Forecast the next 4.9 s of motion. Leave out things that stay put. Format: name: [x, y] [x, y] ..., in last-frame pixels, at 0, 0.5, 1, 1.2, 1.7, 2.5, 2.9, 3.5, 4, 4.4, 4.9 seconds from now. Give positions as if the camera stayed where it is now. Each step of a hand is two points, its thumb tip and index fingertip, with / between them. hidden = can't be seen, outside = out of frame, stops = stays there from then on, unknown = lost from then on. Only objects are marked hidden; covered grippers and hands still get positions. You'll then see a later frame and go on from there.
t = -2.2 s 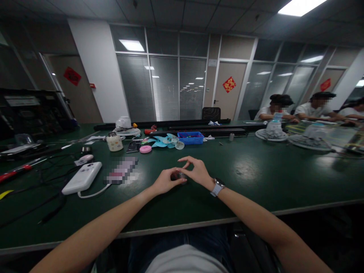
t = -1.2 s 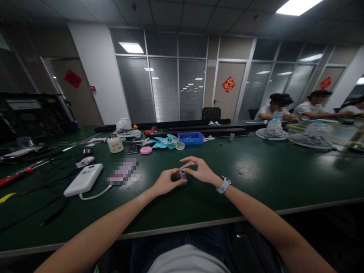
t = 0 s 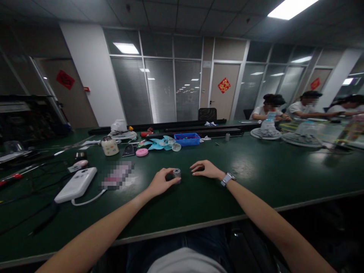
right hand: [194, 176]/[191, 169] [193, 175]/[190, 169] [191, 177]/[188, 172] [191, 177]/[188, 172] [191, 177]/[188, 172] [176, 168]/[174, 164] [176, 170]/[174, 167] stops

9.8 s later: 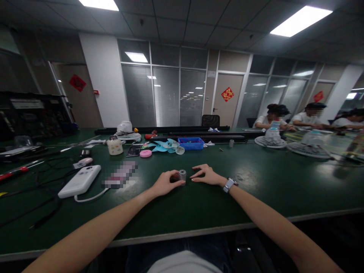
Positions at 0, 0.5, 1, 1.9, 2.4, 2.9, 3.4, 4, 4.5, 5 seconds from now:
tiny dark screw: [192, 180] hidden hidden hidden hidden [177, 173] hidden hidden hidden [179, 172]
left hand: [185, 183]/[183, 176] [184, 183]/[183, 176] [185, 183]/[183, 176] [183, 167]/[183, 167] [174, 180]/[175, 178] [176, 173]/[177, 172] [185, 170]/[186, 169] [185, 171]/[186, 169] [184, 172]/[185, 170] [177, 173]/[178, 171]
right hand: [194, 181]/[192, 178] [181, 171]/[179, 170] [185, 164]/[183, 170] [187, 164]/[181, 169] [186, 169]/[182, 172] [180, 183]/[179, 175] [180, 183]/[179, 177] [180, 182]/[178, 177] [180, 182]/[178, 178] [182, 181]/[181, 174]

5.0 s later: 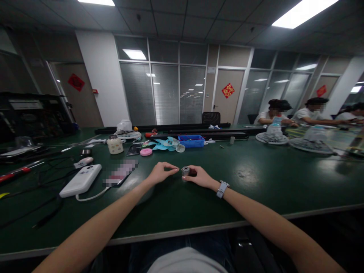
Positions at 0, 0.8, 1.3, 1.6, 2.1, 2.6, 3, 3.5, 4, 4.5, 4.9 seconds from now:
left hand: [177, 170]/[179, 169] [179, 174]/[179, 169] [185, 170]/[182, 165] [185, 171]/[184, 166] [183, 172]/[187, 170] [184, 172]/[187, 165] [184, 169]/[181, 164] [175, 174]/[172, 167] [174, 182]/[177, 171] [184, 167]/[182, 164] [185, 167]/[185, 166]

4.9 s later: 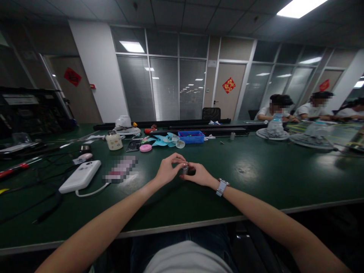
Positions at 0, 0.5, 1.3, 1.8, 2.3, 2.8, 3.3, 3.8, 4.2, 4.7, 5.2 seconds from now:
tiny dark screw: hidden hidden [184, 161] [181, 164] [178, 166] [185, 166] hidden hidden hidden [185, 163] hidden
left hand: [185, 163]/[185, 162] [184, 165]/[184, 158] [183, 161]/[179, 157] [171, 175]/[172, 167] [178, 167]/[176, 162] [185, 165]/[182, 161] [186, 168]/[184, 159] [185, 169]/[182, 159] [186, 169]/[183, 159] [184, 162]/[178, 156] [169, 175]/[172, 166]

